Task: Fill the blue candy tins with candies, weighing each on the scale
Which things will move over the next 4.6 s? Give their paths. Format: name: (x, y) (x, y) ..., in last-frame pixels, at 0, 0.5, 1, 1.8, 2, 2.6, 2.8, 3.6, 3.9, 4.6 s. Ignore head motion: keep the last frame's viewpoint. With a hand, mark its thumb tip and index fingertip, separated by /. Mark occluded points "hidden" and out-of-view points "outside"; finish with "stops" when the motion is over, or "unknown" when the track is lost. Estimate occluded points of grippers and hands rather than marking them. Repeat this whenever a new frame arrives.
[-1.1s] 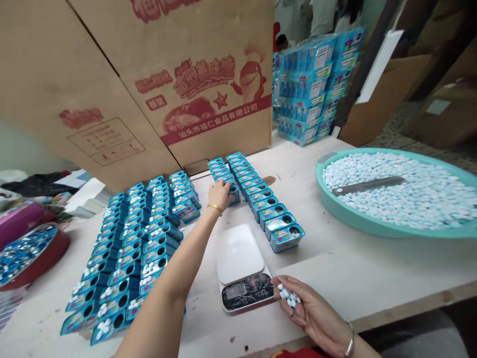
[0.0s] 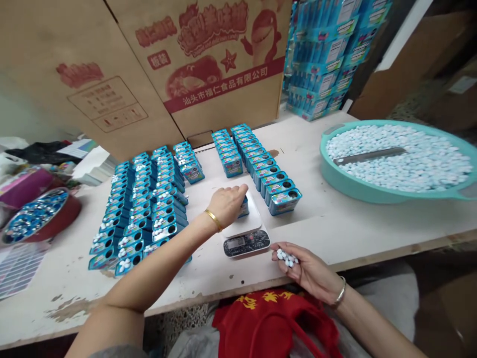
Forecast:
blue candy tin: (241, 207) (235, 207) (235, 207) (235, 207) (235, 207) (235, 207) (235, 207) (233, 169) stops
blue candy tin: (194, 174) (194, 174) (194, 174) (194, 174) (194, 174) (194, 174) (194, 174) (194, 174) (188, 167) (220, 187)
handful of white candies: (287, 259) (284, 255) (248, 201) (263, 213) (270, 216) hidden hidden (286, 248) (284, 249) (293, 253)
left hand: (242, 206)/(244, 196) (215, 237)/(213, 235) (216, 240)/(215, 238) (216, 246)/(216, 245) (215, 246)/(215, 245) (219, 234)/(213, 218) (232, 223)/(226, 205) (236, 171)/(236, 162) (205, 160)/(202, 154) (220, 186)/(217, 186)
right hand: (279, 244)/(274, 248) (276, 245)/(273, 245) (237, 193)/(241, 195) (250, 201)/(251, 205) (255, 205)/(257, 208) (236, 194)/(242, 198) (249, 201)/(251, 207) (269, 229)/(268, 242) (266, 230)/(266, 243) (281, 237)/(278, 243)

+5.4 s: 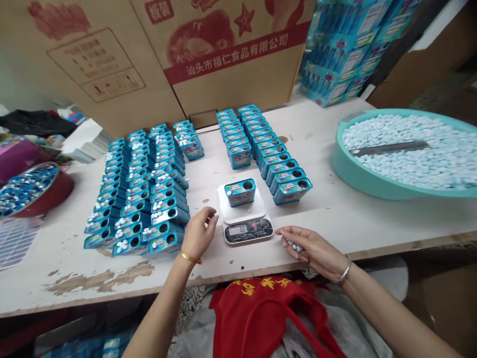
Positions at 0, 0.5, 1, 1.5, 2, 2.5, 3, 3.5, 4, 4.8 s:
blue candy tin: (241, 192) (241, 192) (241, 192) (241, 192) (241, 192) (241, 192) (240, 191) (247, 196) (236, 165) (240, 165)
handful of white candies: (295, 247) (285, 240) (277, 230) (267, 232) (284, 231) (297, 236) (274, 225) (269, 211) (267, 213) (278, 216)
left hand: (216, 217)/(217, 216) (217, 223)/(217, 220) (249, 213)/(248, 217) (231, 192)/(229, 192) (215, 185)/(217, 181) (220, 188)/(220, 183) (245, 200)/(235, 182) (242, 202)/(247, 187) (239, 170)/(233, 159) (192, 144)/(189, 139)
right hand: (281, 232)/(278, 236) (270, 227)/(269, 231) (266, 216)/(264, 221) (260, 217)/(256, 223) (277, 216)/(270, 219) (291, 223)/(284, 222) (267, 208)/(260, 212) (264, 193)/(262, 203) (261, 197)/(256, 203) (269, 202)/(264, 205)

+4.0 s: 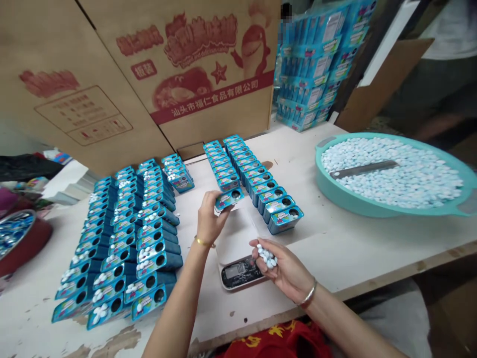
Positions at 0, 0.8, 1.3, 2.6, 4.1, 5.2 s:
blue candy tin: (183, 182) (179, 184) (206, 216) (236, 205) stops
handful of white candies: (267, 257) (279, 254) hidden hidden (267, 287) (281, 281)
left hand: (232, 207)/(225, 196) (184, 180)/(181, 175) (205, 215)/(202, 216) (212, 335)/(203, 299) (228, 280)/(220, 248) (183, 178)/(182, 176)
right hand: (258, 239)/(254, 244) (267, 239)/(263, 240) (248, 249)/(241, 244) (262, 315)/(262, 309) (248, 271)/(244, 255) (269, 263)/(265, 264)

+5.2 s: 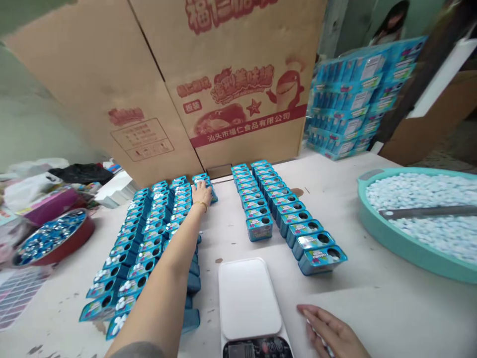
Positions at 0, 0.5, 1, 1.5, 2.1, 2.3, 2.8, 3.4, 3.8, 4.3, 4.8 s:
blue candy tin: (207, 194) (249, 275) (250, 286) (250, 286) (250, 286) (250, 286) (250, 286) (256, 262) (268, 237) stops
blue candy tin: (209, 190) (209, 190) (209, 190) (209, 190) (209, 190) (209, 190) (209, 190) (209, 190) (209, 190) (205, 188) (227, 237)
handful of white candies: (320, 338) (333, 350) (340, 352) (304, 316) (266, 279) (273, 286) (291, 306) (299, 307) (303, 307) (308, 308) (319, 322)
left hand: (213, 194)/(212, 192) (250, 280)/(245, 275) (241, 321)/(237, 304) (222, 354)/(222, 344) (223, 345)/(225, 337) (224, 343)/(225, 337) (249, 332)/(240, 294) (262, 276)/(259, 256) (272, 244)/(271, 229) (210, 190)/(209, 185) (227, 239)/(221, 237)
right hand: (305, 309)/(297, 309) (312, 318)/(312, 326) (324, 328)/(317, 326) (295, 313)/(301, 312) (251, 290)/(248, 276) (249, 289)/(245, 270) (270, 310)/(267, 280) (291, 309)/(282, 291) (297, 302)/(290, 292) (287, 300)/(284, 293) (301, 296)/(306, 309)

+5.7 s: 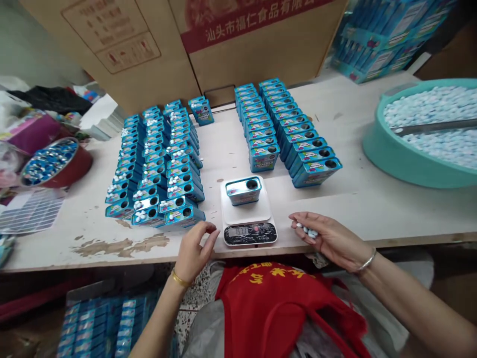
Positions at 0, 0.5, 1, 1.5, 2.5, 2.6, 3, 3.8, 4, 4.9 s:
blue candy tin: (244, 190) (244, 190) (254, 195) (237, 189) (246, 190) (246, 190) (246, 190) (246, 190) (246, 190) (271, 160)
handful of white candies: (306, 230) (273, 176) (267, 212) (261, 203) (293, 237) (298, 242) (302, 238) (291, 217) (292, 215) (271, 201)
left hand: (217, 232)/(216, 233) (216, 233)/(216, 233) (244, 200)/(250, 186) (232, 199)/(243, 191) (277, 247)/(281, 236) (298, 258)/(298, 251) (302, 250)/(299, 250) (292, 227)/(288, 228) (266, 194)/(263, 193) (272, 164)/(273, 150)
right hand: (295, 217)/(293, 217) (253, 174)/(257, 177) (265, 192)/(261, 196) (257, 187)/(256, 192) (290, 224)/(284, 219) (294, 230)/(287, 223) (296, 231)/(292, 221) (291, 206)/(285, 198) (294, 205)/(290, 199) (264, 187)/(263, 191)

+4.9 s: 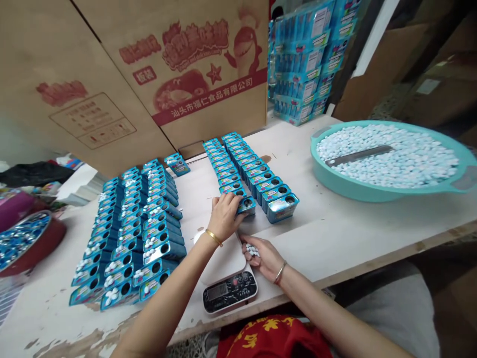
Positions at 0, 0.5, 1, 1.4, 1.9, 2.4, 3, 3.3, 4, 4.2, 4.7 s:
blue candy tin: (244, 207) (235, 213) stops
blue candy tin: (180, 167) (180, 167) (178, 170) (194, 234) (202, 258) stops
handful of white candies: (252, 251) (248, 255) (253, 260) (257, 264) (284, 310) (271, 301) hidden hidden hidden hidden hidden
left hand: (246, 212)/(243, 199) (195, 177)/(190, 168) (179, 166)/(179, 167) (188, 235)/(185, 235) (199, 277)/(194, 267) (193, 323)/(196, 326) stops

